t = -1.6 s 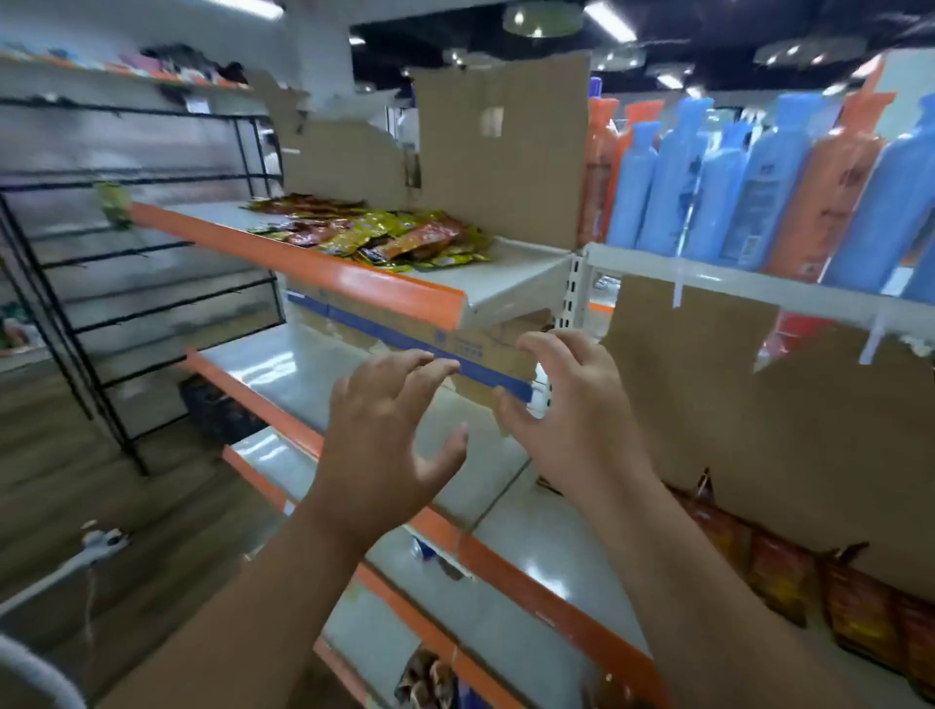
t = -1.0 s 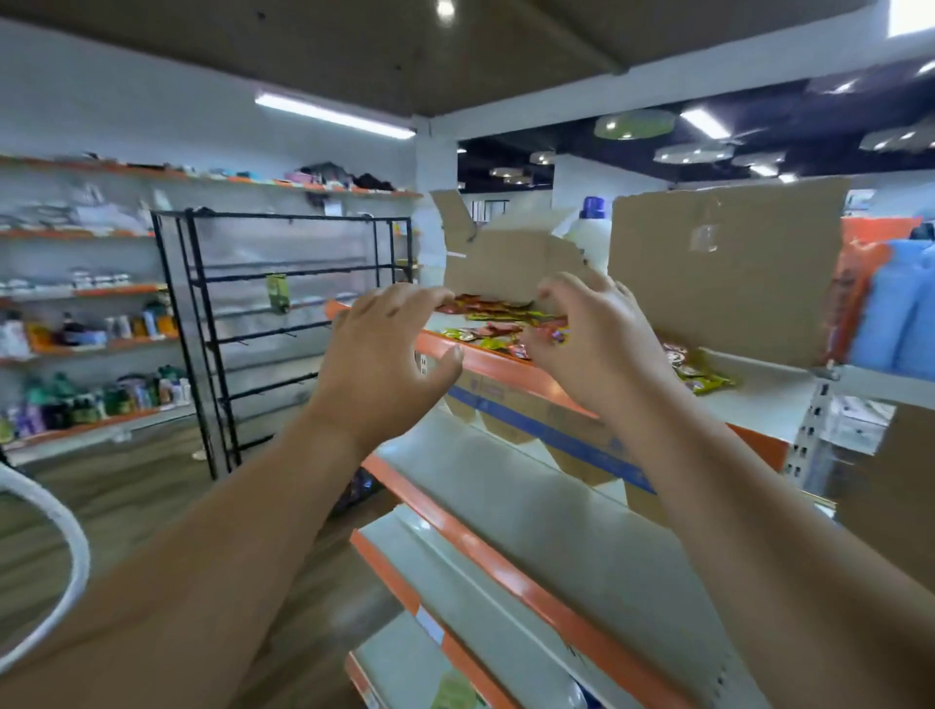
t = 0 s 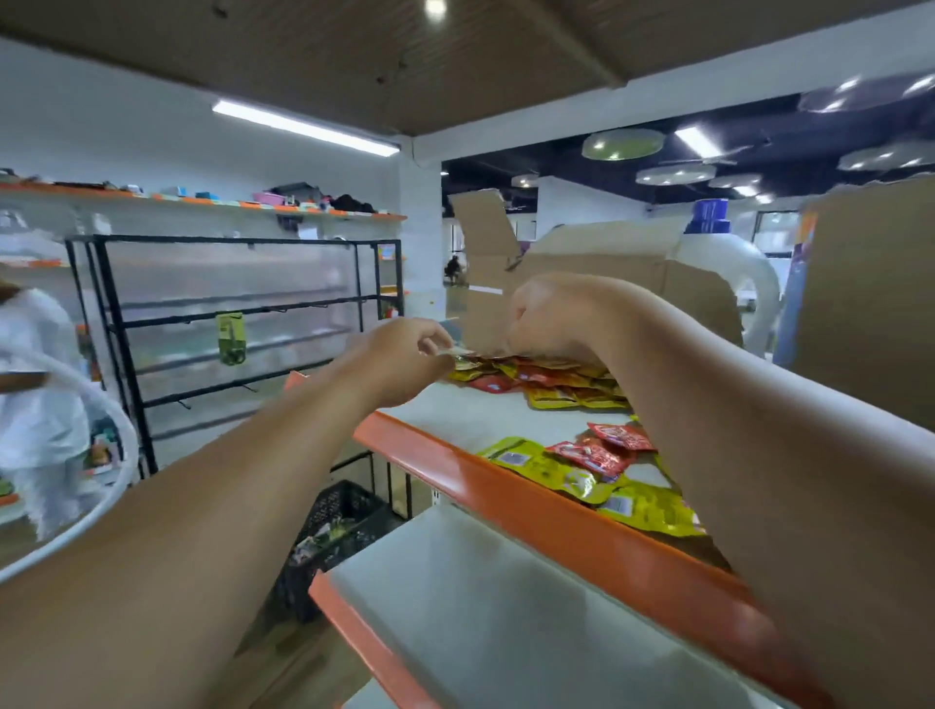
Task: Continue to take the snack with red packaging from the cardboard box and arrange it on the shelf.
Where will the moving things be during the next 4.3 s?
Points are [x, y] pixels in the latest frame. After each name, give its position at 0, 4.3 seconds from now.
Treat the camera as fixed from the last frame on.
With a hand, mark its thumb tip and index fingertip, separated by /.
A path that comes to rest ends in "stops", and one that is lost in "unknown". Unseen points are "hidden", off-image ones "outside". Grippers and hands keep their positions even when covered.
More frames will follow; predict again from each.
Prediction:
right hand: [515, 332]/[525, 337] [496, 346]/[523, 329]

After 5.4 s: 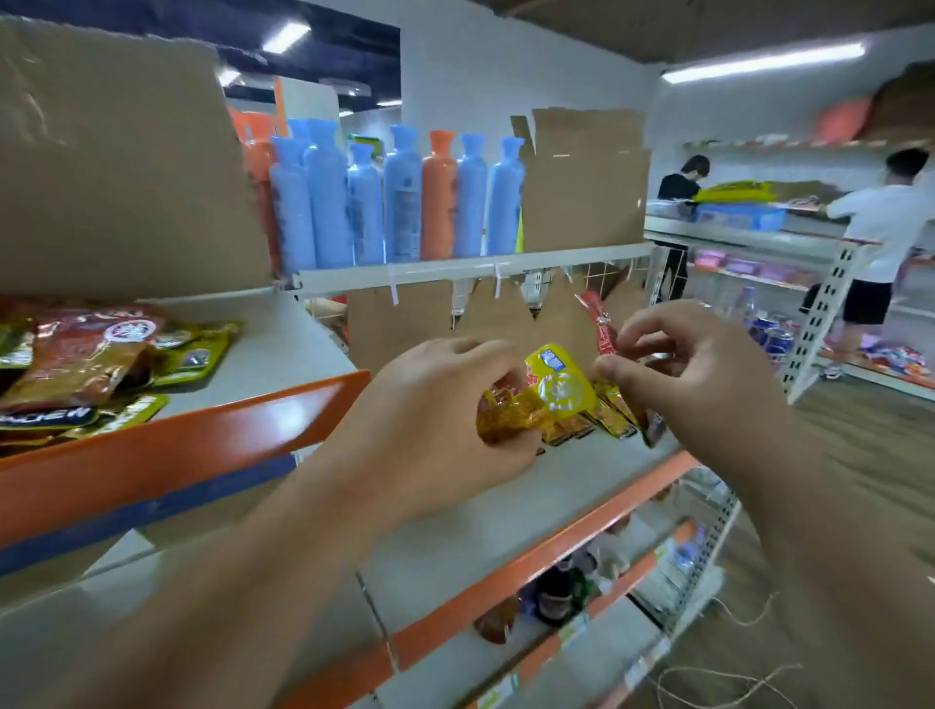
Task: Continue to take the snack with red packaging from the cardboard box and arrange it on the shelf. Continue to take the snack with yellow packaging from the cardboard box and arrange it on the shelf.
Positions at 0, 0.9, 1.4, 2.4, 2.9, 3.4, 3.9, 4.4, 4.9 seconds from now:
red snack packet: [608, 342] [508, 340] [476, 386] [445, 463] [429, 474] [394, 492] stops
yellow snack packet: [535, 396] [464, 377] [434, 416] [456, 508] [459, 551] [450, 545] [463, 548] [462, 550] [468, 539]
left hand: [535, 433]/[519, 391] [472, 394]/[456, 381] [453, 424]/[433, 414] [469, 503]/[445, 464] [427, 512]/[405, 494] [408, 504]/[369, 500] [404, 516]/[384, 515] [402, 504]/[361, 504] [401, 506]/[362, 508]
right hand: [596, 363]/[617, 349] [505, 368]/[518, 357] [460, 412]/[473, 403] [434, 492]/[441, 476] [425, 495]/[425, 484] [434, 508]/[429, 503] [461, 539]/[445, 533] [460, 543]/[443, 533] [467, 531]/[452, 530]

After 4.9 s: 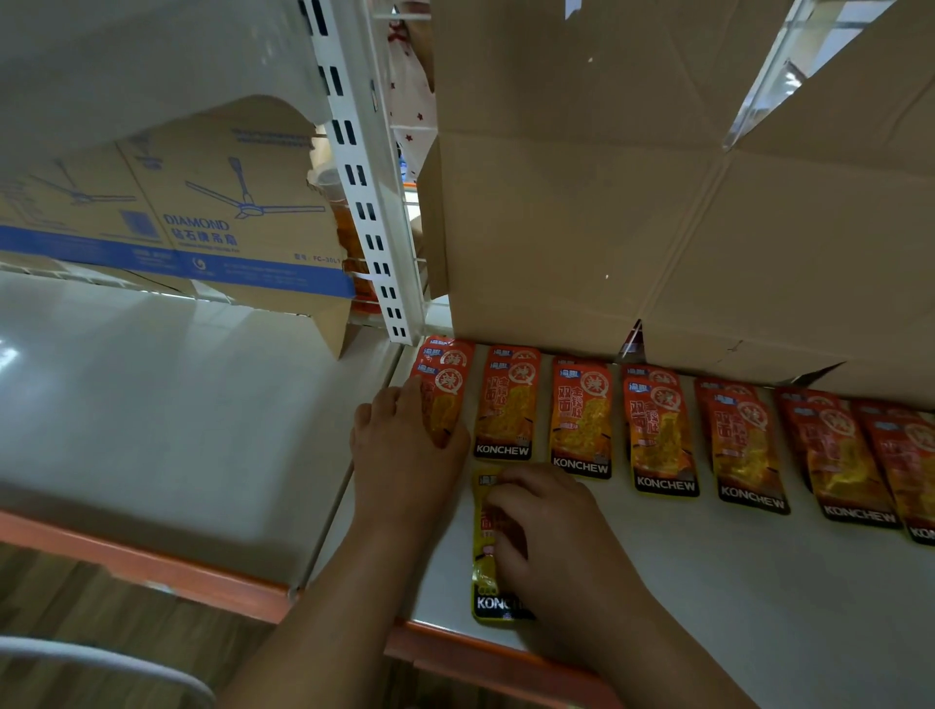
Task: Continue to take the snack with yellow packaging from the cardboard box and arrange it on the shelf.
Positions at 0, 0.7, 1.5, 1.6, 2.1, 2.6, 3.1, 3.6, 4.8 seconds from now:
yellow snack packet: [494, 547] [494, 541] [518, 521] [533, 521] [883, 579] outside outside outside outside
left hand: [455, 420]/[416, 388] [464, 422]/[419, 380] [496, 446]/[486, 397] [512, 455]/[503, 402] [724, 560]/[723, 484] outside outside outside outside
right hand: [499, 536]/[486, 512] [492, 551]/[489, 542] [509, 546]/[522, 501] [517, 545]/[535, 507] [842, 606]/[888, 571] outside outside outside outside

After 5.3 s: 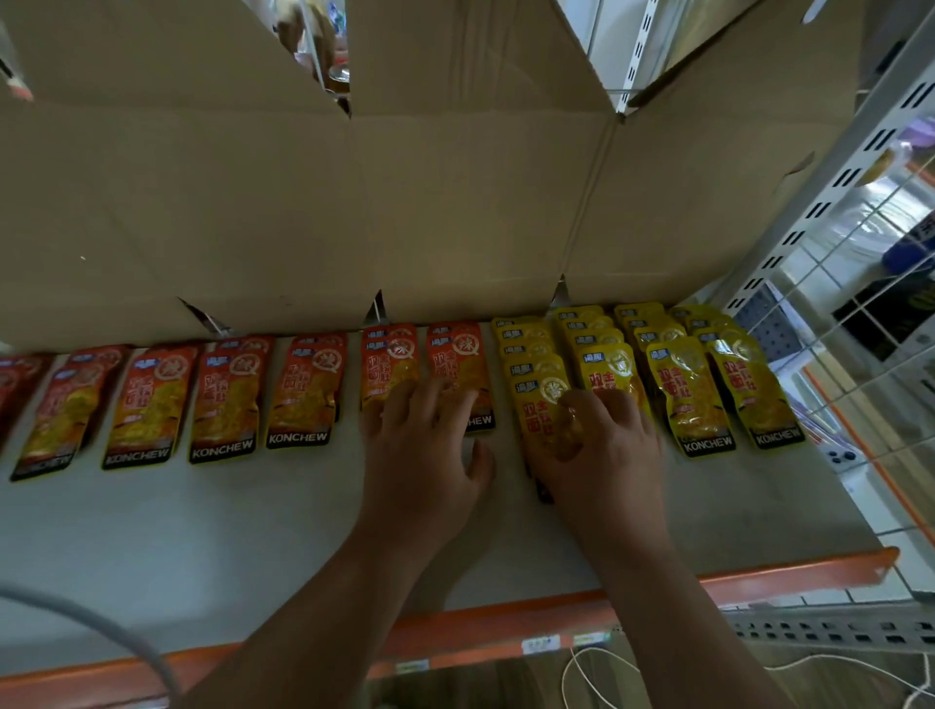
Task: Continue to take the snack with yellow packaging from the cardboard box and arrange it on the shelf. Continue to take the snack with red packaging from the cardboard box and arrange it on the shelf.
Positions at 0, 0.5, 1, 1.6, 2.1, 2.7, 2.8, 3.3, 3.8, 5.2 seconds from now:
left hand: [478, 443]/[464, 399] [213, 463]/[130, 356] unknown
right hand: [529, 440]/[560, 412] [423, 390]/[445, 283] unknown

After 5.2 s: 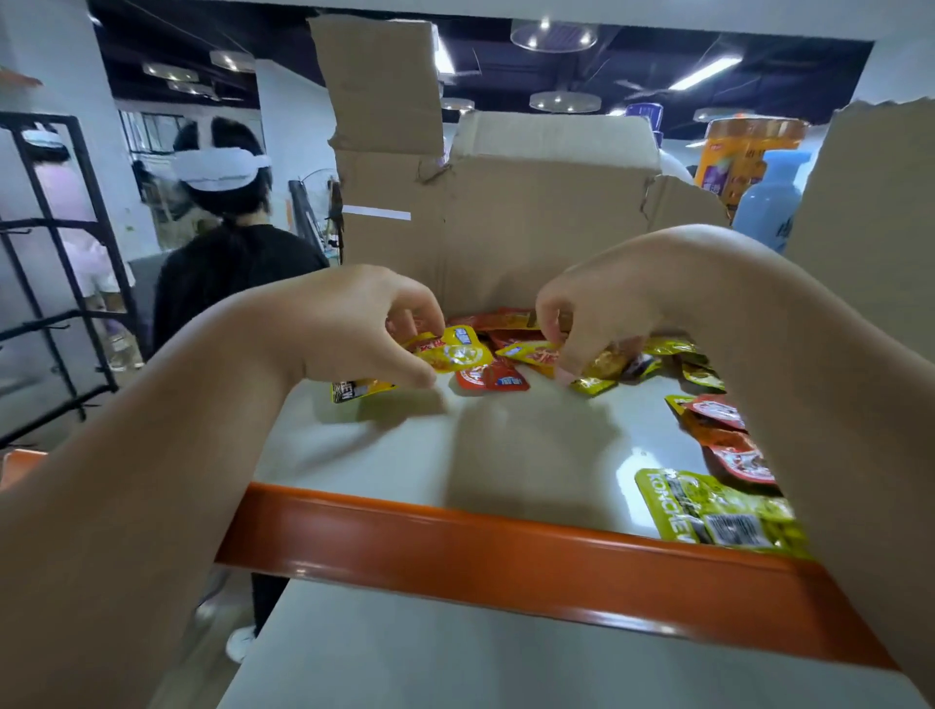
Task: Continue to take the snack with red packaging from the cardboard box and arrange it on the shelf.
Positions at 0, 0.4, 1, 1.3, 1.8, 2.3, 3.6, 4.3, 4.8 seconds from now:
yellow snack packet: [434, 355] [498, 302] outside hidden outside outside outside outside outside
yellow snack packet: [549, 361] [620, 305] outside hidden outside outside outside outside outside
left hand: [440, 384]/[445, 342] [507, 338]/[504, 294] outside unknown
right hand: [513, 377]/[551, 339] [657, 359]/[665, 310] outside unknown

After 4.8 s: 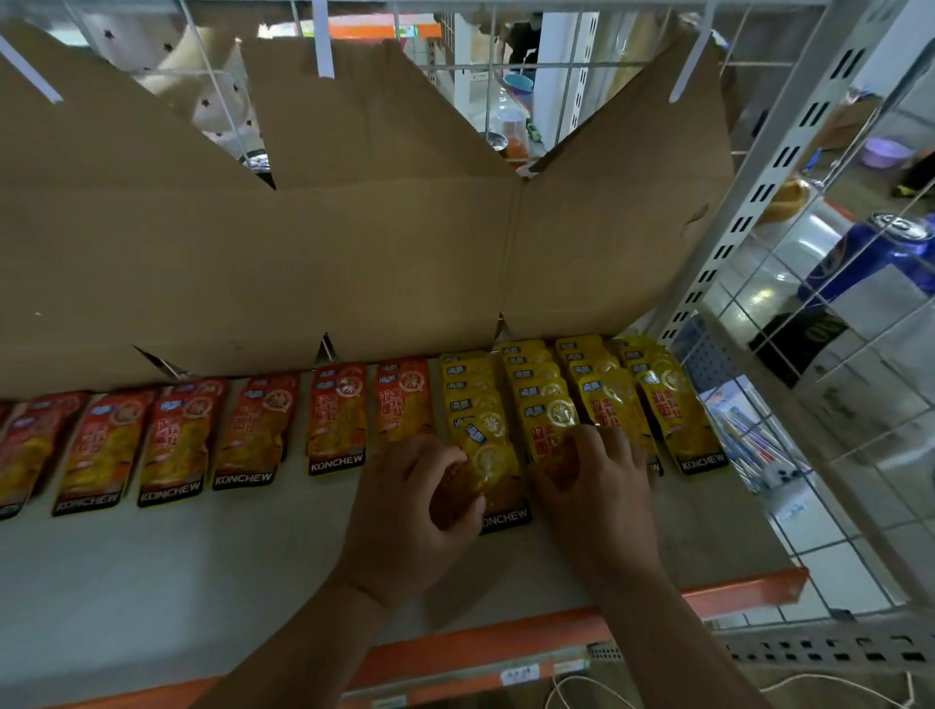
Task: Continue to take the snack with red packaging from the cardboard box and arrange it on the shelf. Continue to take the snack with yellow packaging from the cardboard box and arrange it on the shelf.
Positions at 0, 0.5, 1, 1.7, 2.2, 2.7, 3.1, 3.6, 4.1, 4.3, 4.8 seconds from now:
yellow snack packet: [470, 468] [470, 469] [528, 482] [641, 447] [623, 427] [623, 427] [622, 427] hidden hidden hidden hidden
left hand: [476, 500]/[462, 463] [476, 500]/[461, 462] [539, 527]/[513, 478] [601, 568]/[582, 508] [589, 570]/[579, 510] [582, 564]/[575, 509] [572, 546]/[562, 496] [487, 502]/[444, 432] unknown
right hand: [531, 473]/[567, 446] [543, 467]/[571, 453] [536, 514]/[550, 484] [621, 472]/[665, 438] [606, 455]/[648, 432] [606, 452]/[641, 427] [606, 461]/[636, 430] [537, 429]/[552, 362] unknown

